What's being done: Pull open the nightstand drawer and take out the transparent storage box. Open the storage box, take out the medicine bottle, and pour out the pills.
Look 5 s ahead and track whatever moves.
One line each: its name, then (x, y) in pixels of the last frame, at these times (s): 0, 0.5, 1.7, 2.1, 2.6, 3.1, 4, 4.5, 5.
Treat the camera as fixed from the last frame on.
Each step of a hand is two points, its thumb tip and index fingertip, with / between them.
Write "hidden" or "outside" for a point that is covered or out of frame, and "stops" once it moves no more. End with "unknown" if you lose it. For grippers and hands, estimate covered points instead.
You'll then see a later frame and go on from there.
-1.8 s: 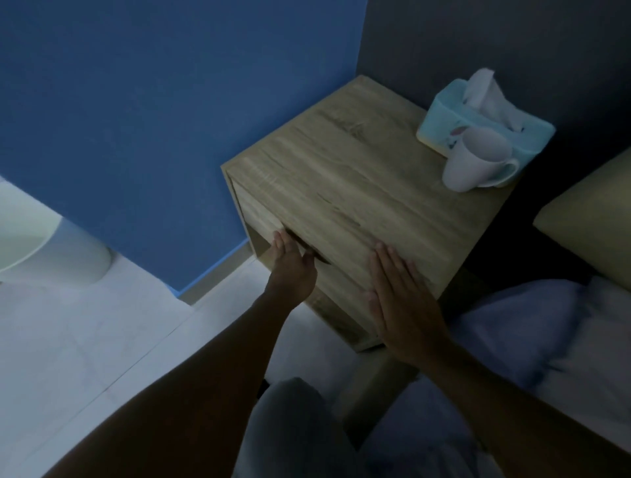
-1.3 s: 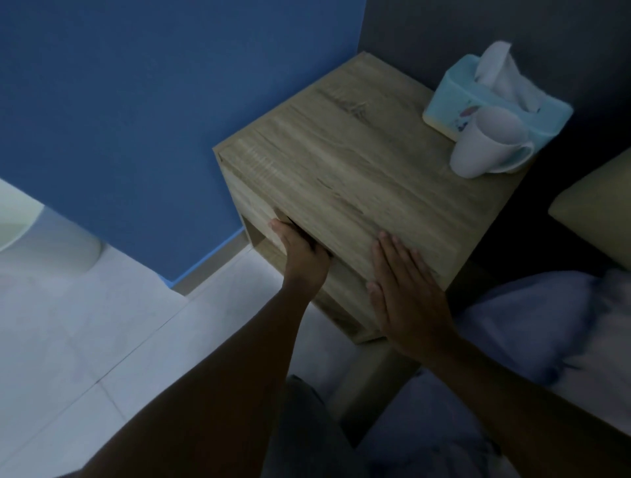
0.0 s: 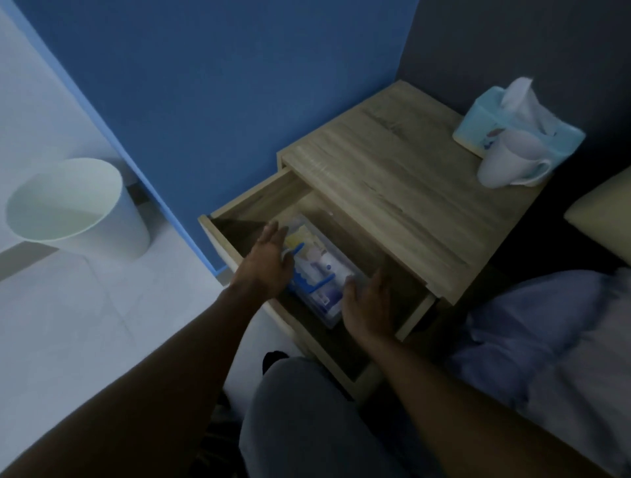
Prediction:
transparent storage box with blue handle: (315, 271) (317, 263) (373, 156) (378, 151) (373, 153) (371, 153) (373, 158) (371, 152) (369, 153)
round pink cap: hidden hidden hidden hidden hidden hidden (366, 139) (366, 139) (391, 130)
left hand: (292, 256)/(284, 220) (287, 221)/(281, 226) (328, 115)/(318, 128) (336, 142)/(322, 122) (363, 163)/(350, 174) (359, 197)/(348, 181) (346, 200)/(354, 151) stops
right hand: (350, 279)/(382, 264) (356, 271)/(367, 272) (433, 141)/(429, 154) (417, 155)/(442, 123) (402, 194)/(424, 135) (401, 201)/(426, 134) (429, 137)/(441, 126) (385, 125)/(378, 121) (352, 139)/(369, 119)

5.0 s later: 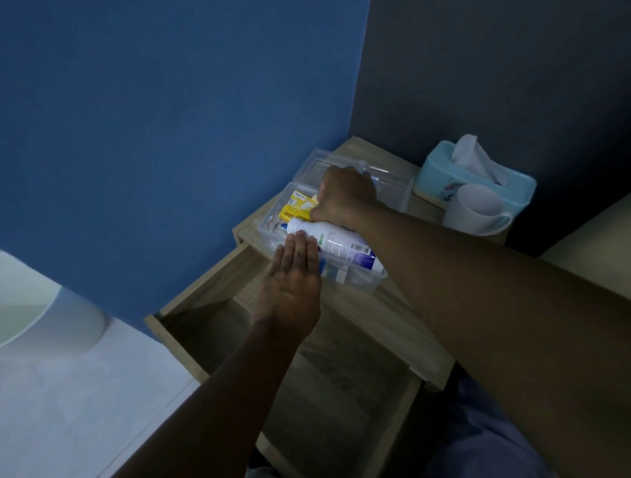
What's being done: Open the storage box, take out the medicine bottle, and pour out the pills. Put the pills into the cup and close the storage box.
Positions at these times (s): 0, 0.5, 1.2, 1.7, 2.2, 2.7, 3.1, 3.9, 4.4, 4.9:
small clear pill jar: hidden (366, 218) (412, 265) (406, 257) (398, 249) (410, 285) (406, 317) (403, 303) stops
round pink cap: (344, 212) (376, 209) (438, 263) (430, 253) (426, 235) (471, 248) (444, 306) (436, 324) stops
left hand: (311, 279)/(310, 230) (327, 266)/(314, 210) (401, 256)/(427, 262) (399, 250)/(416, 261) (384, 256)/(404, 243) (432, 298)/(423, 273) (423, 317)/(412, 312) (407, 316)/(395, 290) (393, 341)/(370, 305) (380, 349)/(358, 328)
right hand: (308, 213)/(323, 189) (372, 219)/(362, 202) (436, 279)/(417, 234) (421, 266)/(411, 204) (434, 247)/(414, 214) (451, 257)/(477, 249) (439, 314)/(450, 315) (442, 334)/(445, 305) (468, 258)/(468, 242) (458, 224)/(493, 180)

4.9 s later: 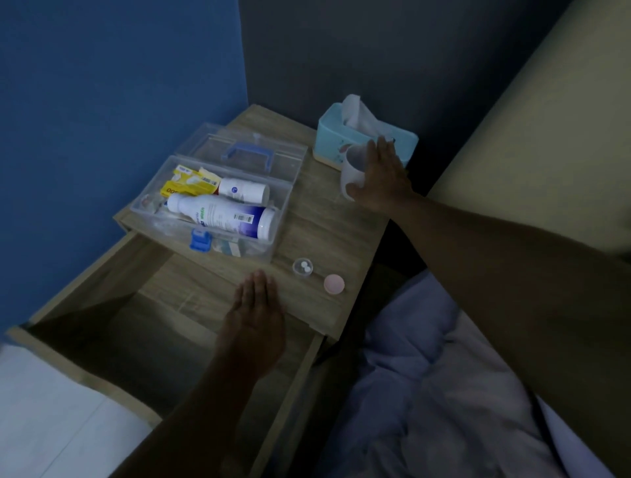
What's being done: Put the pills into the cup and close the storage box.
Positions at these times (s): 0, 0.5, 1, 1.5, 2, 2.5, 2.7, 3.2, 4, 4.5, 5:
transparent storage box with blue handle: (219, 202) (219, 202) (219, 202) (219, 202) (223, 206) (225, 203) (220, 199) (203, 203) stops
white mug: (357, 172) (348, 184) (334, 224) (331, 227) (318, 232) stops
left hand: (276, 317)/(259, 300) (289, 309)/(266, 278) (286, 305)/(268, 272) (278, 299)/(271, 272) (160, 239)/(142, 192) (160, 237)/(138, 192) (166, 241)/(143, 195) (142, 228)/(110, 154) (198, 261)/(151, 223) (190, 244)/(186, 238) (193, 232)/(186, 222)
right hand: (349, 185)/(376, 139) (339, 207)/(350, 153) (328, 248)/(337, 187) (324, 258)/(330, 192) (269, 162)/(294, 139) (298, 121)/(310, 139) (292, 82)/(296, 102) (243, 213)/(244, 187) (250, 234)/(241, 213) stops

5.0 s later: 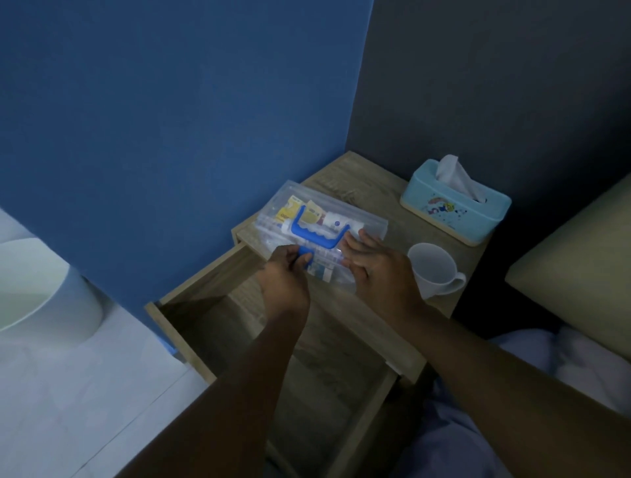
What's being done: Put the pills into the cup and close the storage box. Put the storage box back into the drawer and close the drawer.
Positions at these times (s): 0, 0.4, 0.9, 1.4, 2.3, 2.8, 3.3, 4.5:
wooden nightstand drawer: (281, 368) (281, 368) (281, 368) (281, 368) (281, 368) (281, 368) (281, 368) (291, 337)
transparent storage box with blue handle: (319, 234) (319, 234) (319, 235) (315, 238) (277, 337) (273, 341) stops
left hand: (305, 254)/(298, 245) (319, 280)/(284, 243) (277, 209)/(253, 196) (267, 211)/(268, 229) (228, 307)/(229, 312) (235, 321)/(227, 316) (238, 340)/(230, 300) (280, 321)/(252, 297)
right hand: (350, 261)/(347, 245) (349, 261)/(346, 244) (365, 227)/(373, 215) (353, 228)/(373, 223) (323, 345)/(329, 330) (311, 347)/(327, 324) (322, 380)/(326, 338) (357, 352)/(359, 326)

